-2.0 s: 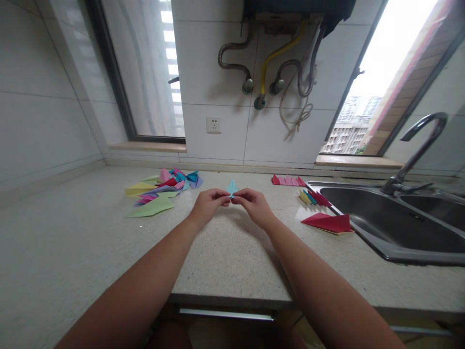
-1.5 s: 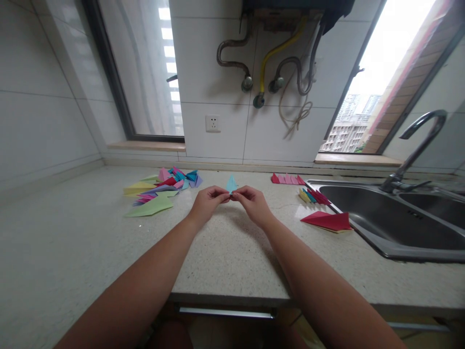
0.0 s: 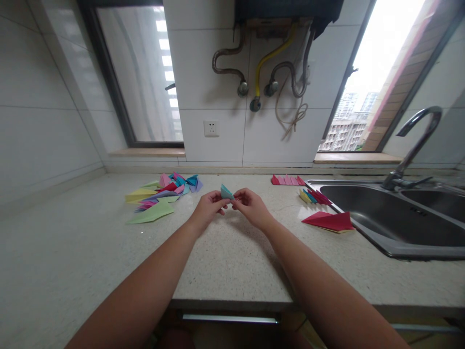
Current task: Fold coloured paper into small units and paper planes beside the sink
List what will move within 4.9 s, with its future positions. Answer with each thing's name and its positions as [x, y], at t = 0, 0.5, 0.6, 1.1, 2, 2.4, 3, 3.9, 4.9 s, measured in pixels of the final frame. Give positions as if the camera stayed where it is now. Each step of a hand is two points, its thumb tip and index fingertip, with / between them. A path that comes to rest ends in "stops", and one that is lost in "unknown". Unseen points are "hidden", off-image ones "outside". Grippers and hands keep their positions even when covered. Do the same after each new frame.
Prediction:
light blue folded paper unit: [227, 193] [227, 194] [226, 193] [227, 195] [233, 191] [236, 187] [257, 180] [259, 181] [264, 178]
left hand: [231, 201]/[230, 199] [230, 202]/[231, 200] [230, 201]/[230, 200] [226, 196]/[226, 195] [230, 198]/[228, 194] [236, 208]/[236, 210] [230, 200]/[231, 205] stops
right hand: [231, 203]/[234, 198] [233, 204]/[233, 206] [233, 204]/[234, 207] [234, 204]/[236, 205] [236, 201]/[239, 195] [246, 194]/[242, 190] [256, 188]/[261, 185] [260, 187]/[263, 186] [251, 188]/[258, 187]

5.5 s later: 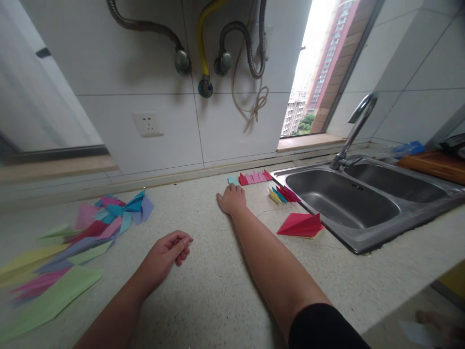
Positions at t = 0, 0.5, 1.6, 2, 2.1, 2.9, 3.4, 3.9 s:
right hand: [219, 194]/[228, 189] [220, 192]/[231, 187] [221, 192]/[231, 187] [222, 192]/[232, 187] [222, 192]/[233, 187] [230, 186]/[241, 183] [239, 186]/[251, 184] [239, 186]/[251, 182]

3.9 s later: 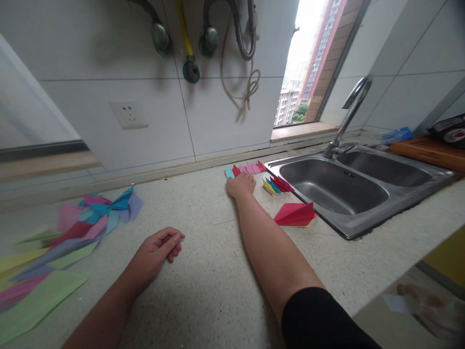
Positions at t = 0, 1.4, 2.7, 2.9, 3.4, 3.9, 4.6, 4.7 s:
pink folded paper boat: [97, 229] [97, 229] [97, 229] [97, 229] [97, 229] [102, 226] [109, 221] [108, 222]
left hand: [181, 236]/[183, 241] [177, 238]/[184, 235] [183, 257]/[190, 253] [155, 241]/[159, 235] [89, 237]/[87, 220] unknown
right hand: [232, 178]/[245, 173] [156, 268]/[158, 252] [176, 240]/[171, 229] [177, 239]/[173, 229] [175, 238]/[173, 231] [174, 241]/[173, 235] stops

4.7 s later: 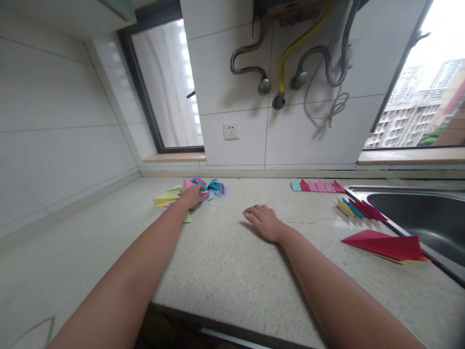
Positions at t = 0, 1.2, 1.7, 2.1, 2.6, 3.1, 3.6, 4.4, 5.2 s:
pink folded paper boat: [204, 195] [242, 217] [244, 217] [244, 215] [247, 210] [246, 211] [247, 211] [245, 214] [243, 213]
left hand: [205, 198]/[205, 191] [243, 223]/[246, 217] [241, 221]/[244, 216] [242, 217]/[241, 210] [241, 214]/[242, 211] [242, 217]/[243, 215] stops

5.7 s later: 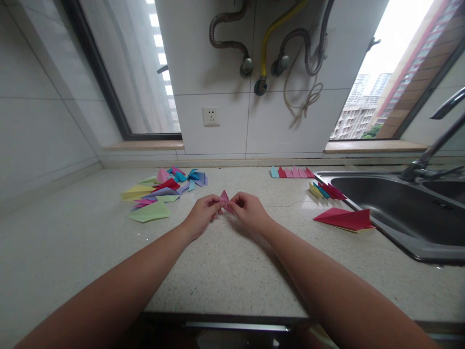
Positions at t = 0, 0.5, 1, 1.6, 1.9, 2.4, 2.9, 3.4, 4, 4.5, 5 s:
pink folded paper boat: [225, 200] [225, 198] [222, 195] [225, 191] [226, 190] [226, 189] [227, 191] [228, 195] [283, 176] [311, 187] [310, 191]
left hand: [226, 202]/[226, 205] [225, 199]/[224, 194] [220, 199]/[219, 192] [221, 199]/[219, 189] [219, 196]/[218, 193] [217, 194]/[219, 190] [217, 195]/[217, 190] [217, 194]/[217, 191] [221, 198]/[223, 198] [226, 204]/[228, 206] [227, 205]/[228, 208]
right hand: [231, 204]/[231, 208] [229, 202]/[230, 203] [233, 199]/[231, 198] [239, 192]/[236, 189] [242, 192]/[238, 189] [242, 193]/[238, 191] [240, 192]/[239, 191] [242, 198]/[241, 199] [298, 186]/[298, 190] [320, 194]/[323, 199] [318, 195]/[322, 201]

